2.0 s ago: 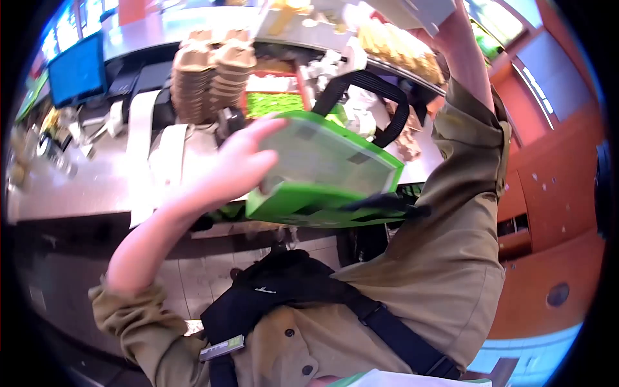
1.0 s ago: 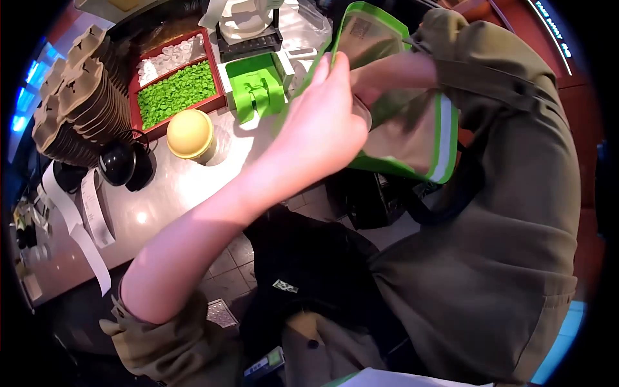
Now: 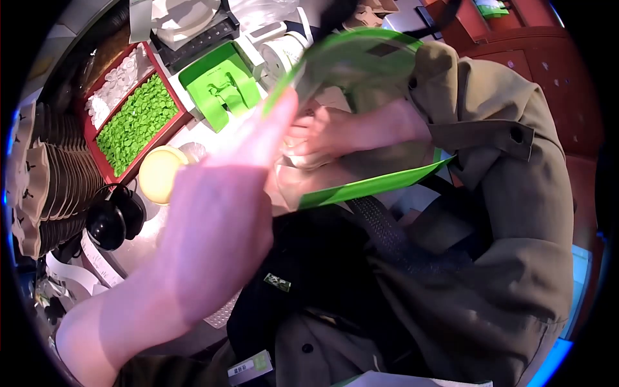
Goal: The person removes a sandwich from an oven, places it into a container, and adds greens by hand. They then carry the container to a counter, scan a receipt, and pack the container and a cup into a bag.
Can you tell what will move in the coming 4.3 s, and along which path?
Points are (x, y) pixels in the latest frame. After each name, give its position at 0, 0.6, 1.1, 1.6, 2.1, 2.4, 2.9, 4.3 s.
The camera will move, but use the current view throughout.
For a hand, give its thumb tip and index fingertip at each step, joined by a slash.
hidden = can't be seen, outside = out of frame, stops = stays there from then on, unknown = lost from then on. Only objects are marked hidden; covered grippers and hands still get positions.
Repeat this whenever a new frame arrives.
green insulated bag with black handles: (353, 121) (363, 160) (371, 169) (346, 176) (327, 154) (314, 167) (300, 190) (309, 160)
white clamshell sandwich container: (314, 131) (333, 135) (322, 122) (330, 129) (351, 147) (348, 140) (324, 155) (334, 134)
left hand: (239, 190)/(294, 99) (304, 224)/(319, 208) (342, 252)/(341, 247) (307, 263)/(311, 257) (369, 247)/(320, 235) (330, 191)/(314, 142) (319, 174)/(348, 150) (350, 160)/(345, 177)
right hand: (330, 132)/(330, 138) (352, 148)/(346, 149) (300, 175)/(305, 165) (287, 177)/(296, 163) (407, 217)/(415, 141) (431, 135)/(450, 128) (436, 112)/(438, 129) (492, 102)/(486, 102)

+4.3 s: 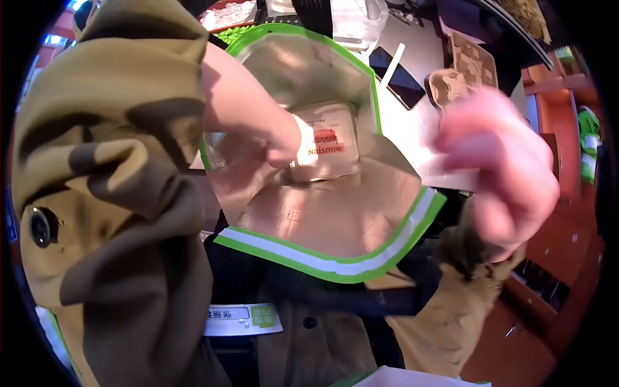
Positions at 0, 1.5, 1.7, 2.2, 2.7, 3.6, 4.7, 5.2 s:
green insulated bag with black handles: (314, 164) (325, 159) (343, 143) (341, 134) (341, 134) (334, 145) (276, 161) (290, 167)
white clamshell sandwich container: (324, 142) hidden hidden hidden hidden (258, 153) (258, 153) (263, 115)
cup with yellow lid: (210, 91) (210, 91) (210, 91) (209, 93) (116, 37) (207, 104) (218, 115) (212, 123)
left hand: (324, 175)/(312, 186) (247, 186)/(235, 139) (261, 172)/(242, 127) (221, 116)/(191, 98) (124, 82)/(99, 41) (160, 104)/(188, 58) (198, 146)/(249, 99) (188, 132)/(223, 101)
right hand: (465, 175)/(449, 163) (211, 161)/(219, 154) (204, 160)/(216, 154) (173, 99)/(198, 80) (52, 86)/(107, 56) (180, 86)/(195, 104) (217, 132)/(218, 114) (262, 148)/(238, 142)

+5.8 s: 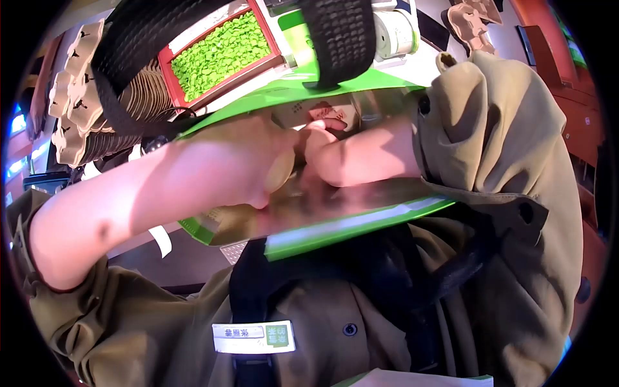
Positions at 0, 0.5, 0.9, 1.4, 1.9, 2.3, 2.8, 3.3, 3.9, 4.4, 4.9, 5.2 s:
green insulated bag with black handles: (319, 169) (298, 158) (311, 146) (342, 138) (379, 135) (382, 110) (369, 67) (402, 52) (382, 88) (342, 155) (331, 151) (324, 156)
white clamshell sandwich container: (319, 118) (320, 103) (320, 123) stops
cup with yellow lid: (277, 169) (279, 154) (281, 147) (239, 158) (250, 166) (261, 161) hidden hidden hidden (250, 117) (250, 140) (265, 134)
left hand: (269, 215)/(301, 145) (262, 185)/(295, 127) (269, 178)/(271, 116) (190, 209)/(196, 158) (177, 222)/(182, 148) (181, 168)/(191, 97) (272, 155)/(241, 142) (289, 148)/(248, 127) (159, 127)/(166, 92) (197, 119)/(214, 79) (186, 151)/(180, 90) (207, 162)/(225, 94)
right hand: (357, 145)/(329, 143) (340, 142)/(309, 131) (294, 147)/(272, 121) (276, 170)/(221, 150) (277, 165)/(226, 144) (267, 151)/(232, 131) (262, 171)/(219, 155) (271, 170)/(229, 143) (283, 144)/(248, 122) (285, 144)/(261, 115) (267, 169)/(248, 117) (289, 136)/(263, 101)

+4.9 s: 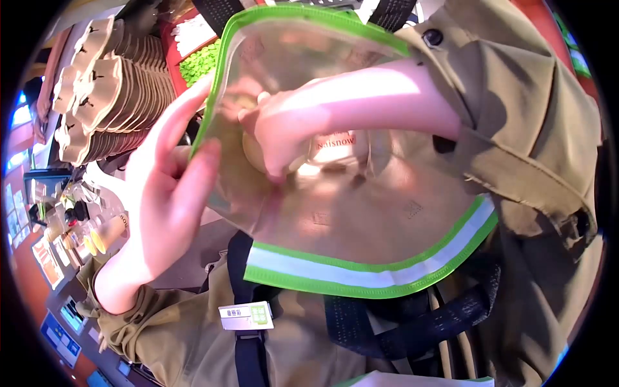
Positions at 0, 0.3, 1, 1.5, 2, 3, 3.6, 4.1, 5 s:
green insulated bag with black handles: (339, 160) (331, 162) (317, 153) (321, 157) (367, 142) (325, 156) (319, 166) (317, 157) (330, 147)
white clamshell sandwich container: (334, 143) (334, 143) (330, 135) (330, 132) (347, 127) (331, 140) stops
cup with yellow lid: (263, 147) (277, 142) (274, 129) (274, 127) (269, 126) hidden hidden hidden hidden
left hand: (205, 157)/(199, 93) (230, 170)/(258, 103) (252, 155)/(289, 116) (257, 150)/(282, 133) (259, 155)/(270, 134) (275, 174)/(281, 158) (279, 179)/(280, 152) (274, 177)/(269, 164) (283, 180)/(292, 157)
right hand: (280, 177)/(260, 124) (302, 145)/(275, 108) (307, 141)/(284, 116) (289, 138)/(271, 119) (317, 122)/(308, 111) (320, 139)/(301, 129) (312, 139)/(298, 134) (307, 133)/(290, 125) (310, 135)/(290, 123)

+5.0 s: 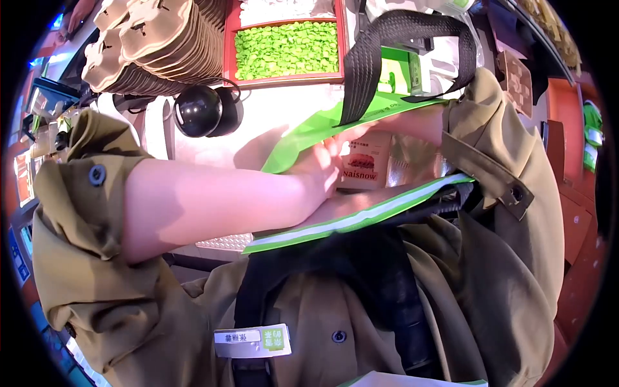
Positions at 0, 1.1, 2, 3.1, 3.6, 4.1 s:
green insulated bag with black handles: (358, 169) (350, 170) (354, 131) (344, 157) (344, 179) (360, 189)
cup with yellow lid: hidden hidden (302, 110) (302, 110) (301, 146) (304, 151)
left hand: (306, 184)/(321, 166) (318, 174)/(324, 154) (296, 189)/(312, 141) (290, 230)/(301, 201) (282, 239)/(291, 226) (303, 269)/(305, 267)
right hand: (345, 152)/(328, 134) (349, 147)/(331, 120) (368, 143)/(351, 113) (364, 172)/(361, 153) (335, 160)/(305, 134) (328, 172)/(305, 128)

